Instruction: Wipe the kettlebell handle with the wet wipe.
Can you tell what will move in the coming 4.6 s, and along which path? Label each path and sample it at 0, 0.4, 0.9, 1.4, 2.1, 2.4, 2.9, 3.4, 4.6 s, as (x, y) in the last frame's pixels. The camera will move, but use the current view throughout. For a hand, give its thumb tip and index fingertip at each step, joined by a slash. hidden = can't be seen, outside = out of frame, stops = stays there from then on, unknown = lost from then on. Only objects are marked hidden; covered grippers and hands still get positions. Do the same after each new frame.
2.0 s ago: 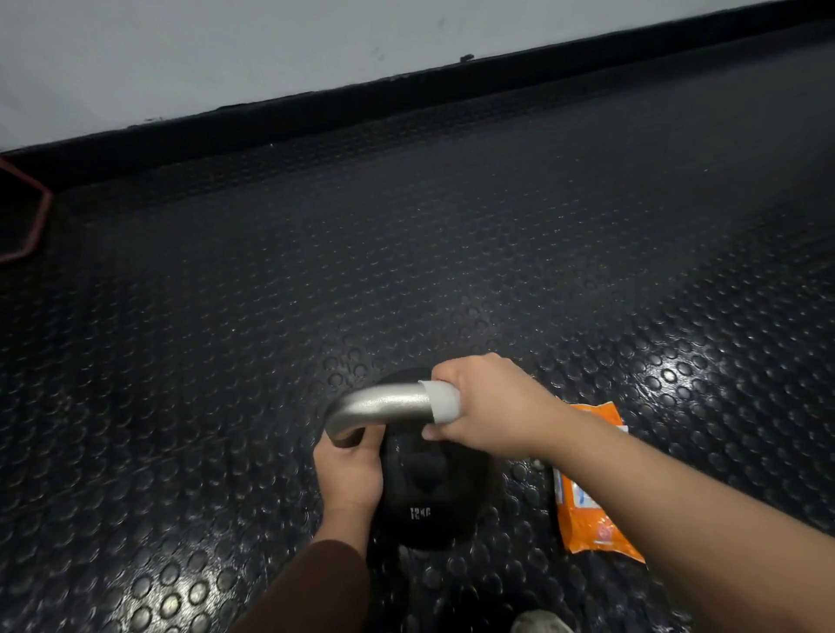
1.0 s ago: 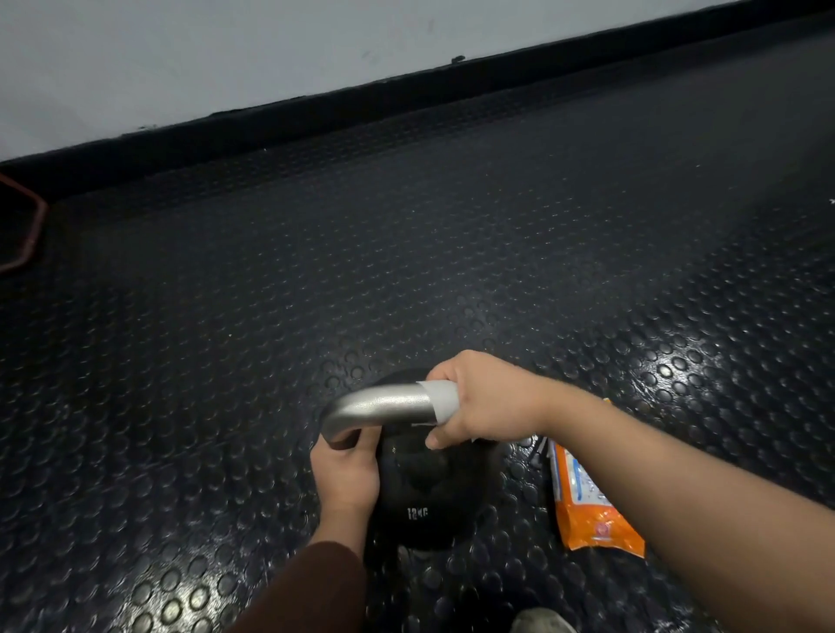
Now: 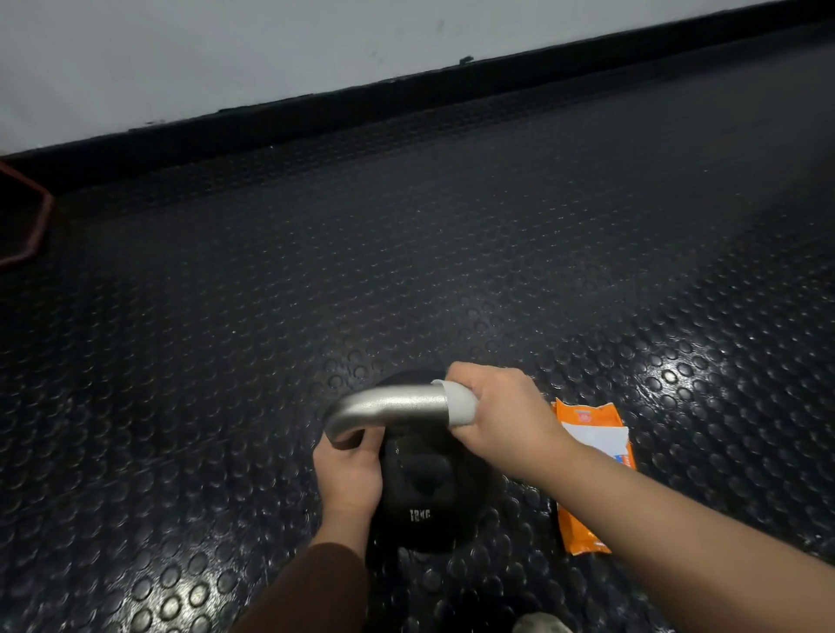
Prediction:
white wet wipe: (459, 403) (461, 403) (463, 403) (466, 403) (468, 402) (467, 402) (484, 428) (480, 431) (473, 430)
right hand: (445, 411)/(445, 402) (451, 452)/(440, 418) (443, 422)/(449, 412) (454, 452)/(437, 416) (446, 448)/(449, 421) (435, 418)/(455, 399) (437, 343)/(494, 398) (436, 354)/(474, 399) (447, 351)/(450, 411)

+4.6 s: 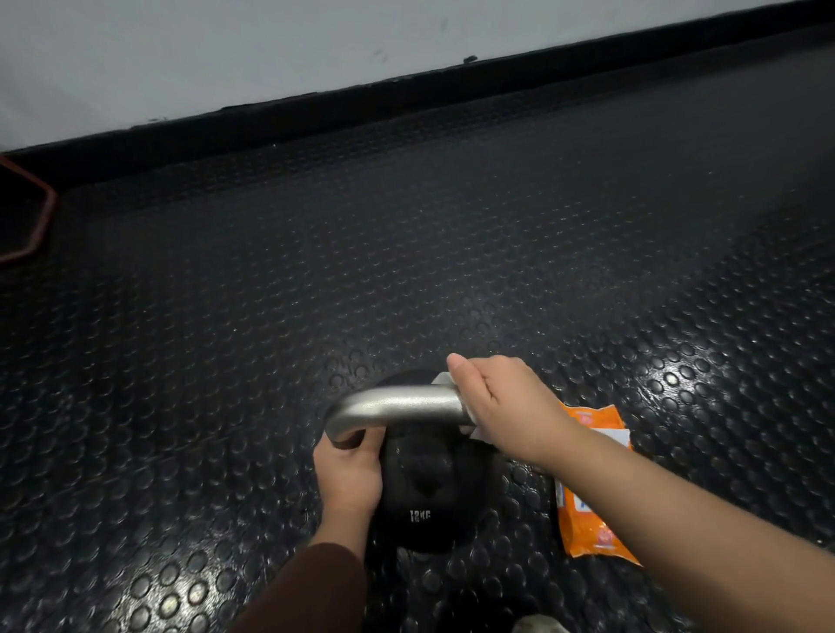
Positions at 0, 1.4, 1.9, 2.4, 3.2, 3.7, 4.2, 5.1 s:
white wet wipe: (475, 431) (494, 421) (461, 435) (498, 426) (495, 426) (470, 437) (493, 427) (486, 431)
right hand: (449, 351)/(451, 412) (440, 403)/(440, 429) (461, 372)/(461, 415) (427, 367)/(461, 423) (427, 363)/(452, 412) (468, 363)/(466, 417) (427, 355)/(451, 409) (442, 354)/(479, 397)

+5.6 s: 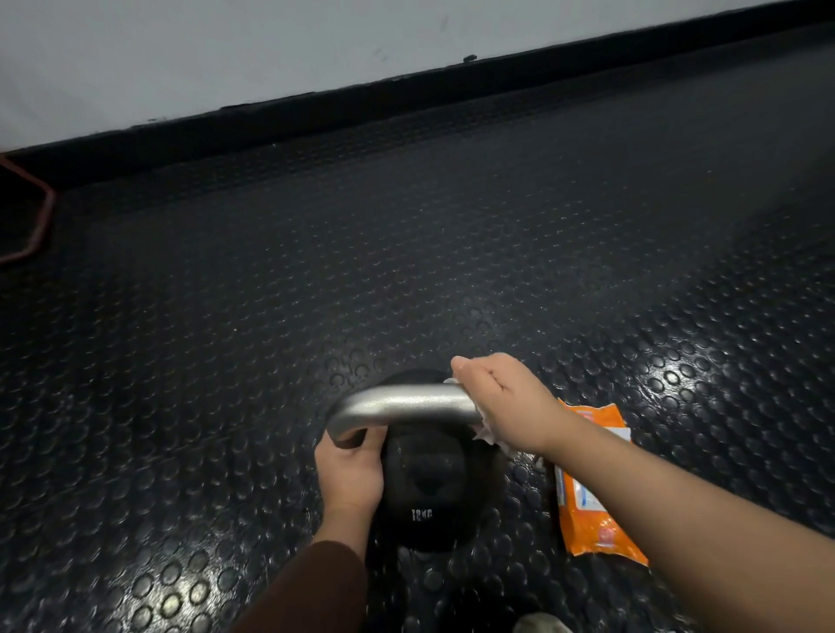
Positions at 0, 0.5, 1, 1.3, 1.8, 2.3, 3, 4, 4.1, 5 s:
white wet wipe: (485, 432) (474, 434) (476, 432) (463, 435) (489, 416) (466, 438) (491, 418) (491, 421) stops
right hand: (454, 355)/(486, 401) (471, 374)/(472, 409) (453, 358)/(478, 408) (458, 376)/(457, 409) (418, 378)/(443, 426) (445, 359)/(458, 414) (436, 399)/(447, 425) (423, 378)/(451, 432) (422, 365)/(453, 422) (431, 357)/(461, 406)

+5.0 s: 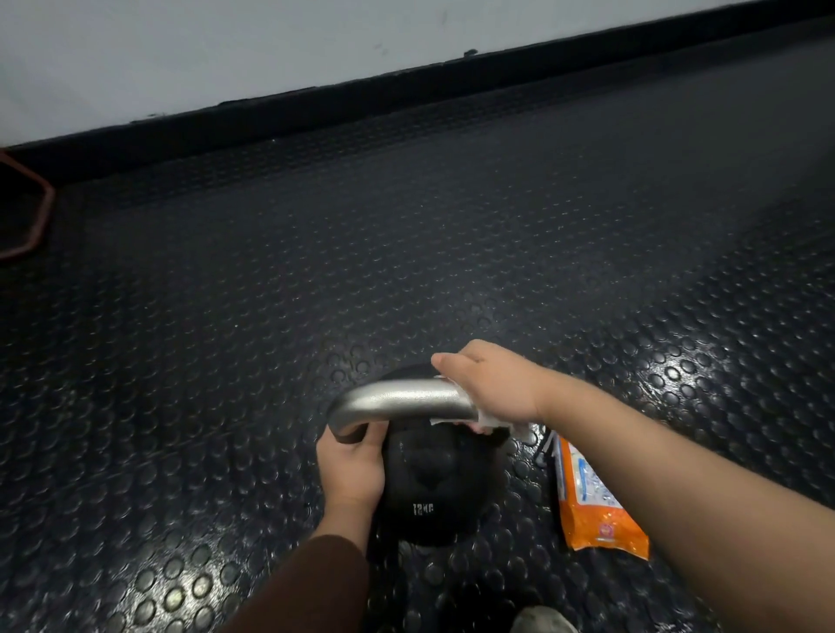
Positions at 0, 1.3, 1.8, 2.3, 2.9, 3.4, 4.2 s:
white wet wipe: (491, 420) (491, 422) (476, 429) (485, 425) (491, 415) (473, 425) (471, 429)
right hand: (433, 352)/(463, 402) (436, 351)/(469, 398) (462, 364)/(475, 405) (450, 352)/(484, 394) (431, 372)/(450, 423) (452, 348)/(477, 399) (465, 361)/(457, 412)

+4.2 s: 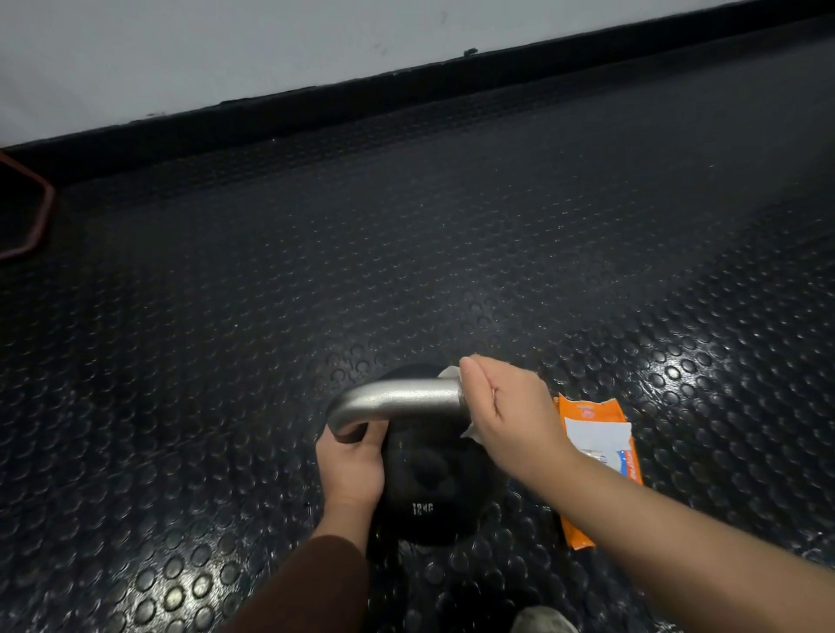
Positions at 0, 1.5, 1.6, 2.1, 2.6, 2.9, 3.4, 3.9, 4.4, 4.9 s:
white wet wipe: (470, 428) (489, 431) (493, 431) (485, 431) (487, 404) (487, 401) (491, 403) (497, 409) stops
right hand: (464, 360)/(455, 411) (488, 366)/(469, 399) (488, 357)/(468, 401) (474, 384)/(465, 396) (464, 425)/(464, 403) (465, 413)/(465, 396) (461, 417)/(469, 404) (474, 447)/(468, 419) (466, 417)/(470, 405) (461, 421)/(471, 409)

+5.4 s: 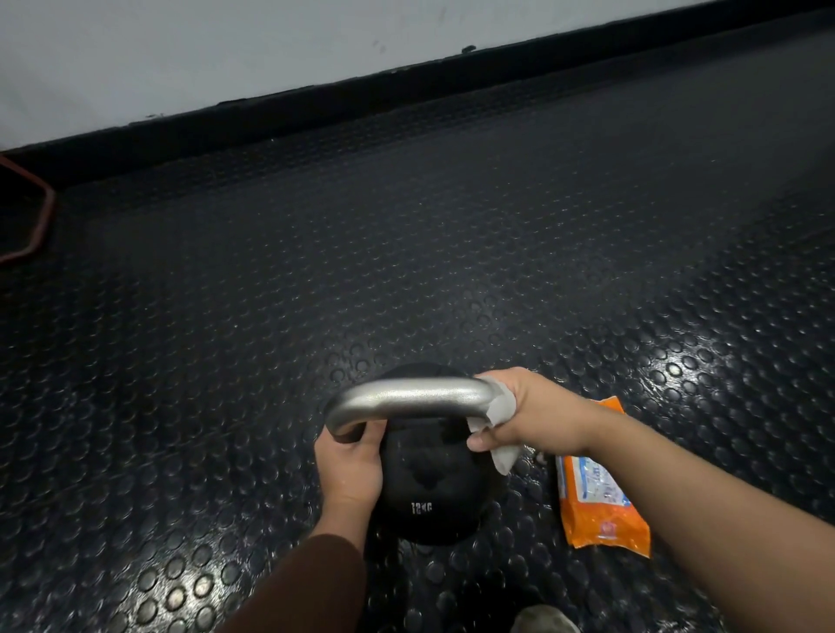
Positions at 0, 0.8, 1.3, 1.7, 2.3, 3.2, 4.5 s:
right hand: (468, 444)/(473, 422) (462, 437)/(475, 421) (466, 441)/(476, 422) (459, 418)/(467, 406) (462, 432)/(472, 417) (475, 417)/(470, 403) (459, 427)/(477, 416)

